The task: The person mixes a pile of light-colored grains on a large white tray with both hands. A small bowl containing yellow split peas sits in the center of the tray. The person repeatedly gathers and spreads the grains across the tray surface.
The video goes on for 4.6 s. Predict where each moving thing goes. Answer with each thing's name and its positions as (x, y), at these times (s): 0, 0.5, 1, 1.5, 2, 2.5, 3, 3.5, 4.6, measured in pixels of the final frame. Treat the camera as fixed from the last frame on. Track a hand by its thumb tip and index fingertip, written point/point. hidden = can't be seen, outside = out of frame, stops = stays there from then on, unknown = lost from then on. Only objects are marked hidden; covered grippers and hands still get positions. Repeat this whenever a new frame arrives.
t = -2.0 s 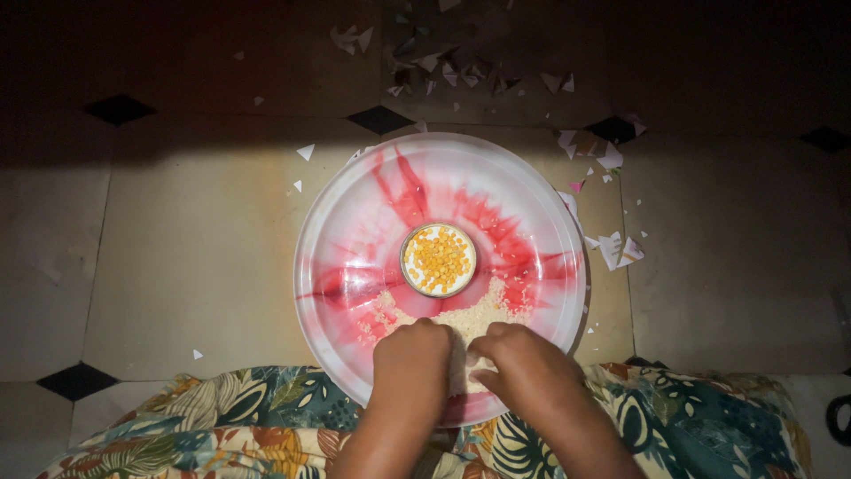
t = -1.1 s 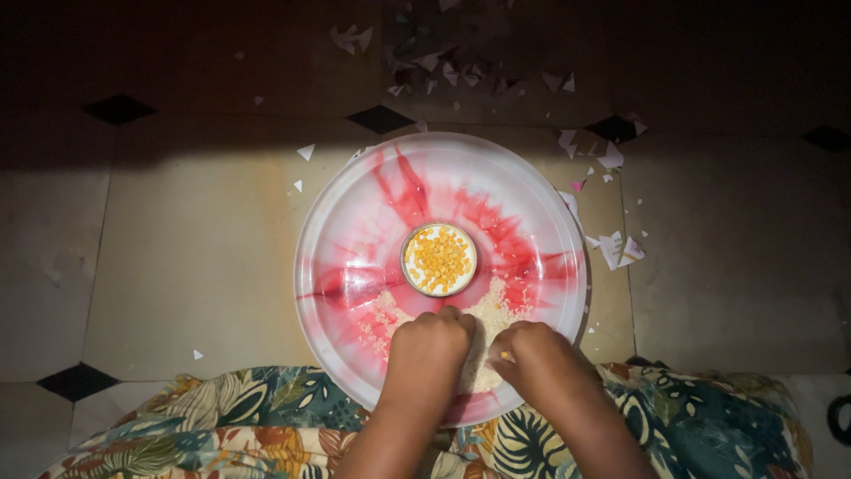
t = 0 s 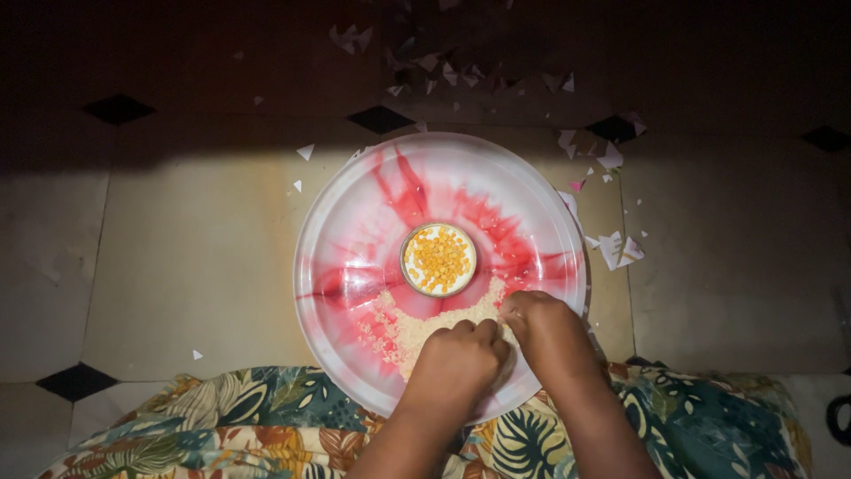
left hand: (490, 364)/(489, 355) (496, 368)/(491, 366) (497, 372)/(493, 366) (495, 369)/(491, 368) (473, 338)/(473, 324) (453, 314)/(451, 293) (419, 347)/(413, 341) (438, 366)/(437, 352) (424, 347)/(422, 333)
right hand: (508, 315)/(511, 306) (513, 310)/(507, 298) (510, 307)/(509, 296) (511, 312)/(507, 299) (498, 309)/(491, 291) (513, 348)/(508, 324) (478, 355)/(488, 315) (474, 366)/(472, 327) (483, 324)/(490, 303)

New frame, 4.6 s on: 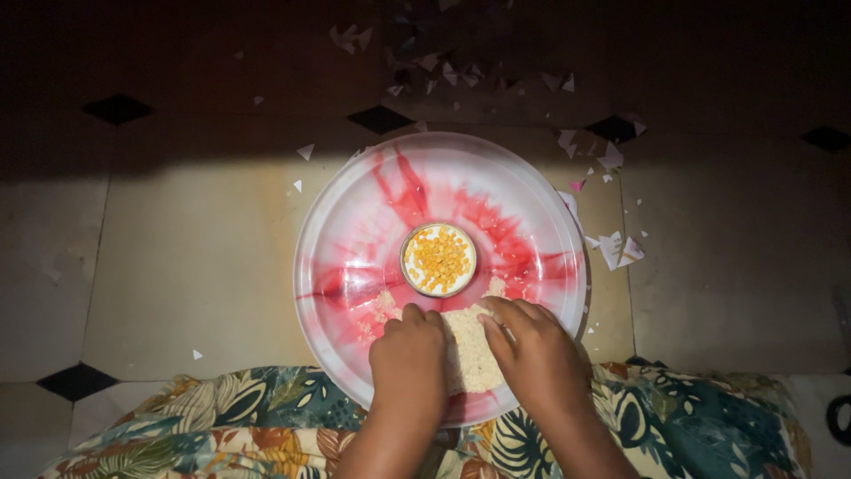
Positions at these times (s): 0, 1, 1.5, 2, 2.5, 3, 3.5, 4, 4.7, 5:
left hand: (427, 346)/(425, 331) (325, 335)/(295, 311) (420, 348)/(418, 339) (429, 355)/(429, 343) (428, 357)/(429, 344) (427, 357)/(429, 344) (414, 330)/(407, 330) (442, 360)/(440, 340) (437, 342)/(441, 335) (438, 342)/(439, 340)
right hand: (486, 323)/(492, 301) (488, 330)/(490, 311) (486, 334)/(491, 311) (474, 366)/(473, 320) (475, 365)/(474, 324) (485, 339)/(482, 325) (493, 333)/(494, 313) (475, 357)/(472, 316) (501, 335)/(496, 319) (497, 343)/(496, 327)

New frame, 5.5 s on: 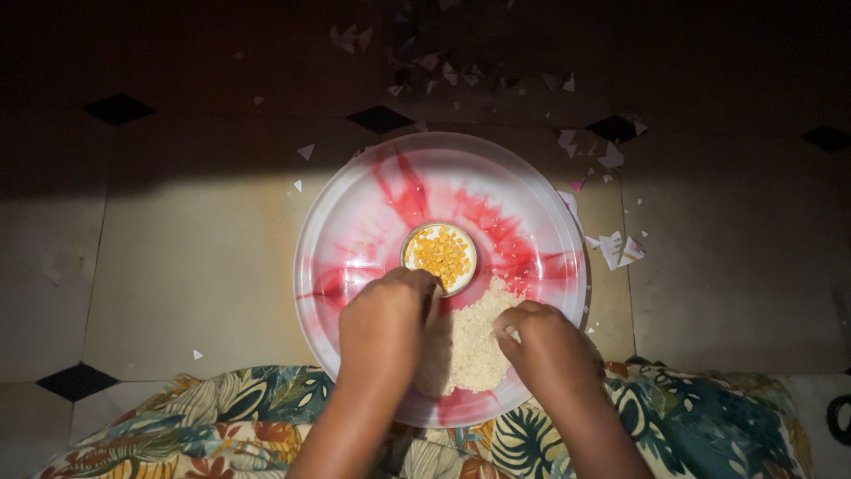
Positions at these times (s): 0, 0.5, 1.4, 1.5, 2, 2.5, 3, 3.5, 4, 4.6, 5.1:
left hand: (434, 295)/(430, 295) (426, 275)/(423, 262) (457, 373)/(454, 346) (457, 355)/(454, 343) (417, 328)/(424, 322) (444, 347)/(445, 342) (445, 356)/(450, 345) (430, 307)/(426, 301) (398, 323)/(392, 306) (437, 380)/(436, 368) (431, 334)/(435, 321)
right hand: (502, 335)/(501, 331) (504, 328)/(498, 317) (482, 373)/(474, 317) (474, 356)/(471, 313) (503, 330)/(497, 314) (494, 348)/(498, 341) (476, 349)/(472, 335) (484, 348)/(478, 337) (518, 317)/(513, 287) (487, 337)/(480, 314) (513, 309)/(511, 280)

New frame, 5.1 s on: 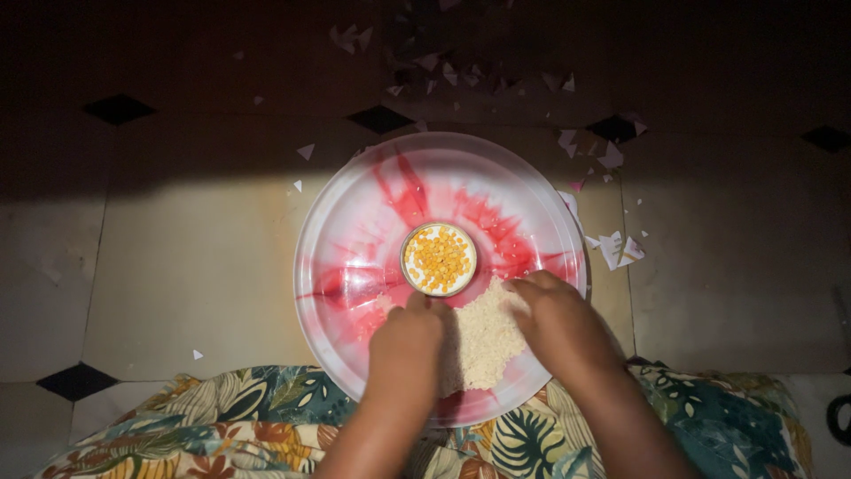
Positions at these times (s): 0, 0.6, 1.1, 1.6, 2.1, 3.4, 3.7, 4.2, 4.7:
left hand: (430, 335)/(433, 321) (426, 339)/(426, 333) (454, 354)/(453, 340) (454, 355)/(461, 341) (451, 348)/(455, 341) (438, 346)/(445, 332) (436, 347)/(441, 333) (424, 344)/(430, 331) (420, 283)/(445, 253)
right hand: (511, 309)/(508, 280) (492, 329)/(487, 309) (483, 349)/(480, 331) (506, 330)/(508, 324) (514, 344)/(513, 341) (501, 319)/(502, 314) (482, 333)/(479, 321) (498, 326)/(502, 324) (501, 293)/(485, 260)

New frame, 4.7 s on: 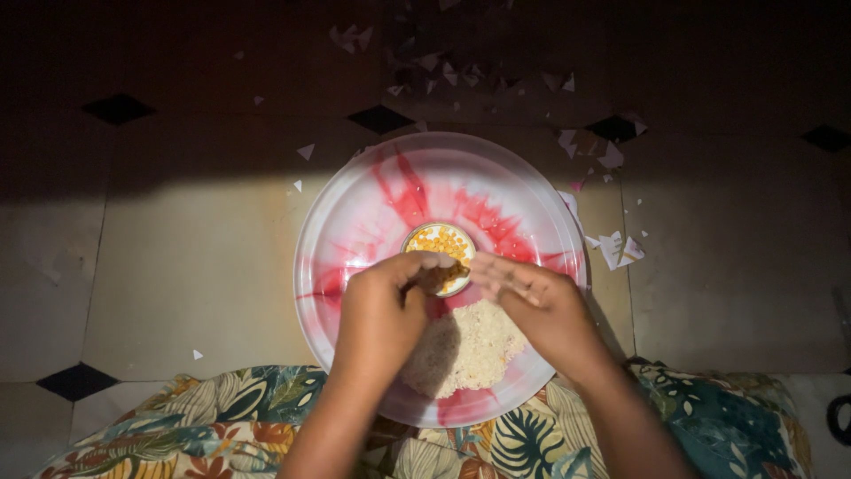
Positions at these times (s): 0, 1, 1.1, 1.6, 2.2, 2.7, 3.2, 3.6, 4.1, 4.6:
left hand: (417, 283)/(442, 254) (433, 330)/(433, 334) (425, 334)/(430, 329) (409, 347)/(407, 342) (416, 357)/(417, 358) (418, 355)/(416, 358) (417, 359)/(418, 360) (413, 353)/(417, 354) (423, 370)/(421, 370) (447, 351)/(430, 356)
right hand: (498, 294)/(483, 261) (479, 336)/(477, 312) (481, 338)/(480, 319) (436, 391)/(439, 378) (496, 310)/(500, 313) (483, 291)/(478, 257) (497, 322)/(496, 307) (506, 318)/(508, 317) (509, 326)/(508, 319) (517, 333)/(507, 323)

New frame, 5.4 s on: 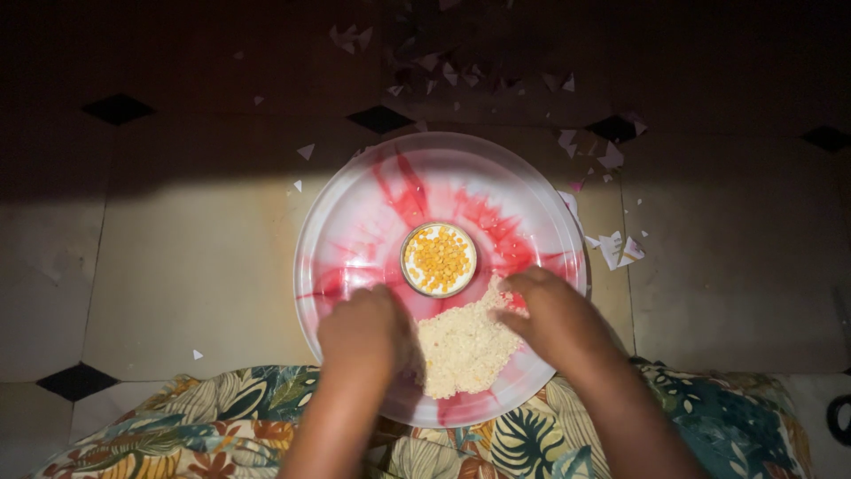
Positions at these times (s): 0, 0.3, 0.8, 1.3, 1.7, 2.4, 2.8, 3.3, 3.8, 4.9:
left hand: (404, 325)/(385, 310) (451, 386)/(440, 347) (412, 334)/(419, 328) (433, 344)/(430, 338) (422, 341)/(422, 334) (426, 354)/(432, 351) (438, 363)/(440, 357) (429, 356)/(433, 352) (430, 358)/(434, 355) (413, 335)/(410, 330)
right hand: (493, 318)/(500, 282) (477, 382)/(473, 327) (486, 341)/(477, 321) (486, 340)/(473, 320) (497, 338)/(486, 323) (500, 343)/(497, 336) (501, 377)/(500, 371) (502, 351)/(493, 348) (495, 365)/(496, 358) (498, 315)/(507, 275)

